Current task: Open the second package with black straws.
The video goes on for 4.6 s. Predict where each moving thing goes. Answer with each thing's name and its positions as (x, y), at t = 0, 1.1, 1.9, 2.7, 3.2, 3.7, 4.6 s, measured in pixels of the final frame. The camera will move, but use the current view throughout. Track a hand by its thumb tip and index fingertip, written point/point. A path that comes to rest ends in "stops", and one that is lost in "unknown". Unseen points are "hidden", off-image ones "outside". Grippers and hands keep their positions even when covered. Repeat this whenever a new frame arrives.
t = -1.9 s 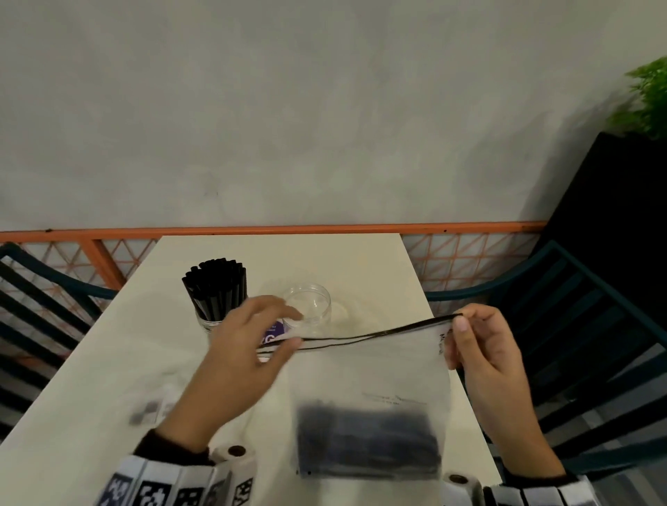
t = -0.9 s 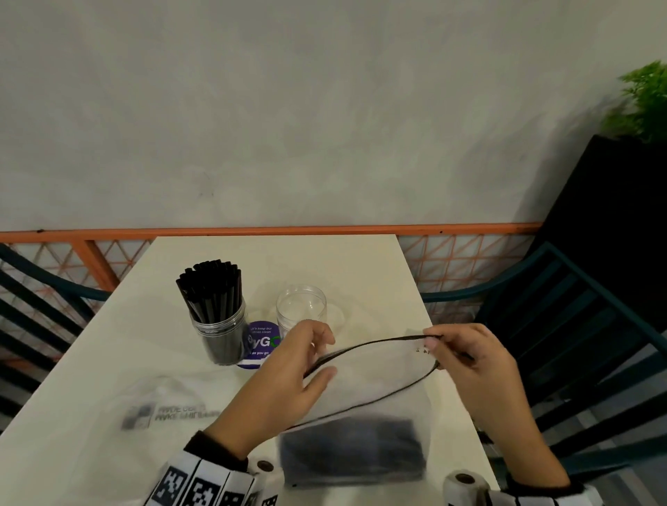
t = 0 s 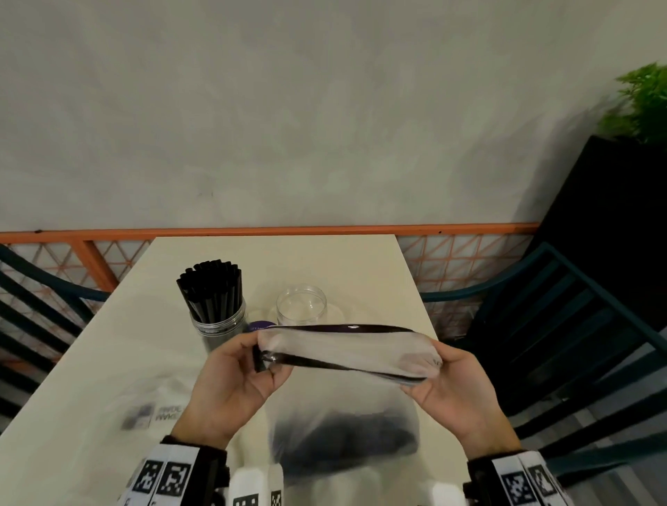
frosted zip bag with black zipper: (346, 396) (343, 392) (337, 397) (344, 406) (347, 404) (347, 403) (338, 416)
bundle of thin black straws: (346, 443) (348, 425) (333, 442) (341, 453) (340, 428) (345, 426) (339, 441)
left hand: (273, 335)/(276, 323) (280, 354)/(305, 361) (286, 367)/(273, 364) (285, 366)/(302, 369) (296, 387)/(277, 386) (276, 389)/(278, 376) (300, 411)/(289, 396)
right hand: (406, 335)/(378, 327) (401, 363)/(377, 358) (381, 375)/(388, 357) (409, 359)/(387, 371) (411, 384)/(418, 390) (412, 384)/(404, 380) (406, 389)/(408, 373)

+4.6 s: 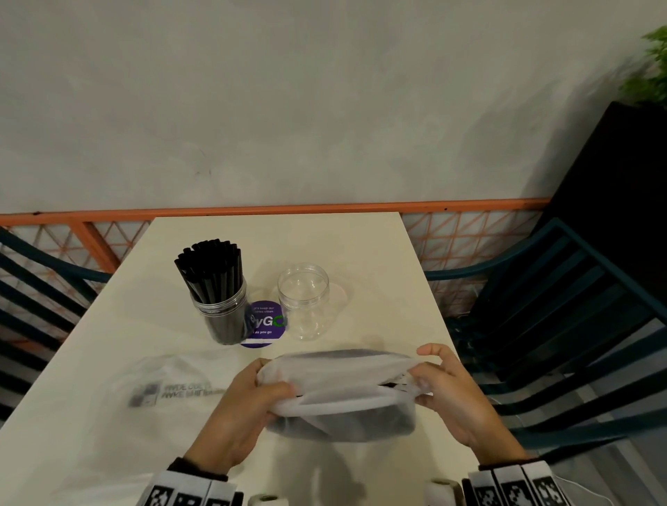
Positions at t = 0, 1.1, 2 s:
frosted zip bag with black zipper: (341, 394) (352, 398) (349, 414)
bundle of thin black straws: (342, 419) (352, 401) (354, 414)
left hand: (302, 391)/(291, 375) (283, 383)/(297, 383) (293, 398)/(291, 388)
right hand: (410, 368)/(412, 352) (413, 379)/(406, 371) (383, 405)/(377, 373)

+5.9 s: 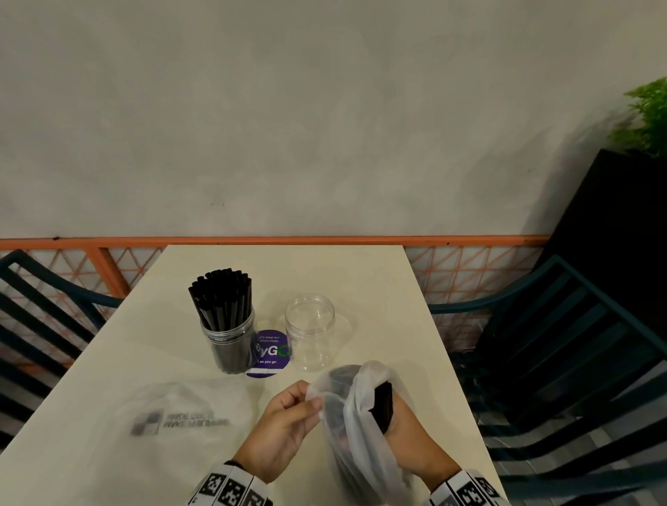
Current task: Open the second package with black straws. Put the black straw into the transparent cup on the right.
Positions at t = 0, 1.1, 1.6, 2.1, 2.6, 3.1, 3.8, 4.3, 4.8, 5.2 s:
frosted zip bag with black zipper: (356, 430) (347, 439) (338, 452) (355, 436) (347, 423) (358, 417) (363, 418) (368, 419) (367, 413) (386, 267)
bundle of thin black straws: (373, 417) (373, 410) (363, 414) (350, 387) (336, 362) (352, 363) (360, 368) (364, 367) (345, 321) (329, 285)
left hand: (326, 414)/(322, 399) (332, 403)/(331, 404) (313, 423)/(325, 392) (324, 404)/(300, 407) (335, 405)/(326, 408) (368, 432)/(359, 404) (363, 442)/(384, 403) (377, 355)/(368, 338) (370, 366)/(377, 355) (306, 284)/(305, 259)
right hand: (354, 419)/(350, 390) (341, 432)/(362, 382) (352, 483)/(353, 389) (378, 423)/(382, 411) (357, 408)/(363, 393) (371, 407)/(380, 399) (376, 426)/(375, 407) (356, 434)/(372, 378) (344, 429)/(350, 394) (360, 292)/(361, 282)

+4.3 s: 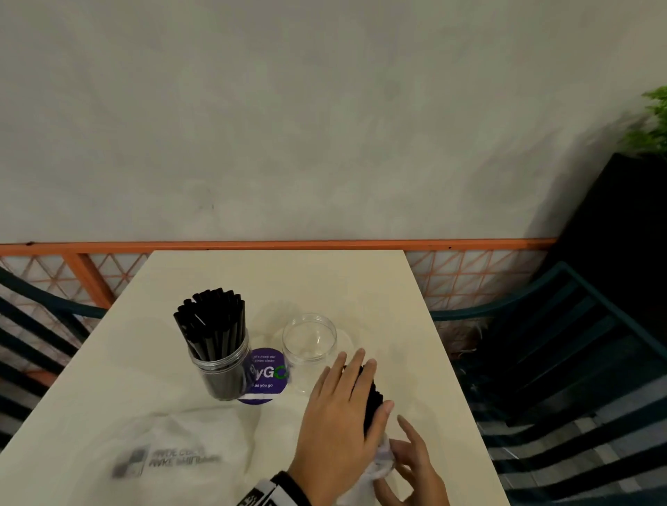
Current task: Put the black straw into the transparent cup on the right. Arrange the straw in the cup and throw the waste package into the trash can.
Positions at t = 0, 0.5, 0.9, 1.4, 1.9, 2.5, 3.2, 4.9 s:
frosted zip bag with black zipper: (377, 465) (366, 447) (372, 282) (332, 256) (303, 284) (292, 270) (208, 427) outside
bundle of thin black straws: (373, 407) (352, 356) (335, 317) (319, 316) (317, 325) stops
left hand: (390, 401)/(377, 374) (380, 410)/(387, 394) (307, 315)/(306, 284) (327, 344)/(298, 321) (304, 344)/(296, 302) (271, 316)/(277, 304) (201, 400)/(211, 423) outside/(105, 502)
right hand: (364, 481)/(381, 419) (352, 478)/(356, 434) (369, 326)/(369, 311) (336, 309)/(326, 302) (325, 344)/(302, 342) (353, 320)/(357, 309) (292, 440)/(283, 401) outside/(170, 485)

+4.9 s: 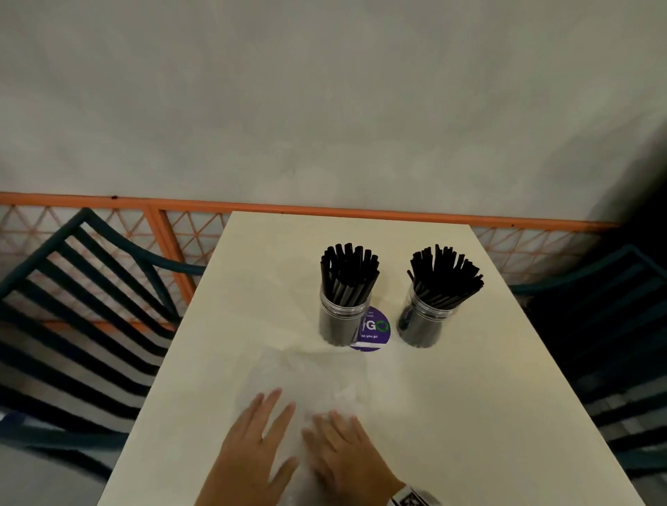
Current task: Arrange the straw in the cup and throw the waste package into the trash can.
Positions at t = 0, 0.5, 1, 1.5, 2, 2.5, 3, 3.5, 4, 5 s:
frosted zip bag with black zipper: (300, 417) (297, 411) (307, 376) stops
frosted plastic bag with printed logo: (292, 381) (295, 394) (300, 373) stops
left hand: (298, 457)/(289, 413) (264, 444)/(267, 413) (420, 383)/(386, 339) (471, 304)/(422, 255) (475, 296)/(437, 249) (472, 290)/(443, 262) (459, 307)/(400, 262) (369, 333)/(338, 328) (368, 288)/(343, 245) (365, 295)/(332, 249)
right hand: (322, 449)/(316, 410) (324, 443)/(322, 444) (478, 340)/(480, 311) (439, 311)/(449, 246) (437, 303)/(447, 257) (434, 287)/(434, 266) (457, 312)/(474, 269) (388, 328)/(388, 309) (334, 290)/(352, 244) (335, 295)/(364, 241)

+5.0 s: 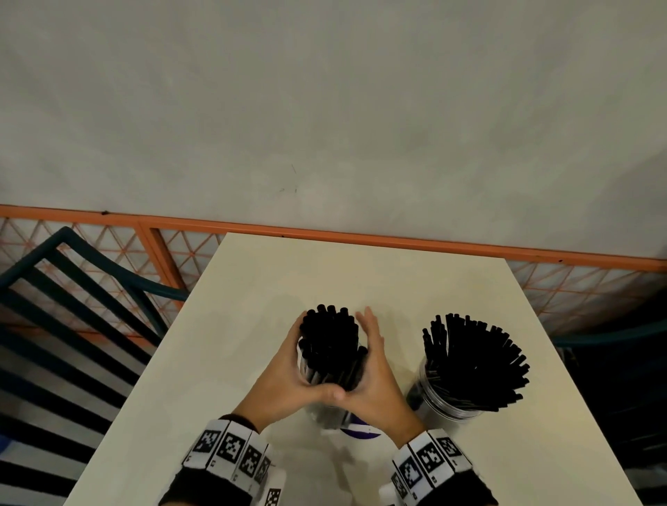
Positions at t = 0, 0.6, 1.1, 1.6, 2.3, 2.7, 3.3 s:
left hand: (352, 394)/(318, 310) outside outside outside outside outside outside
right hand: (309, 390)/(360, 305) outside outside outside outside outside outside

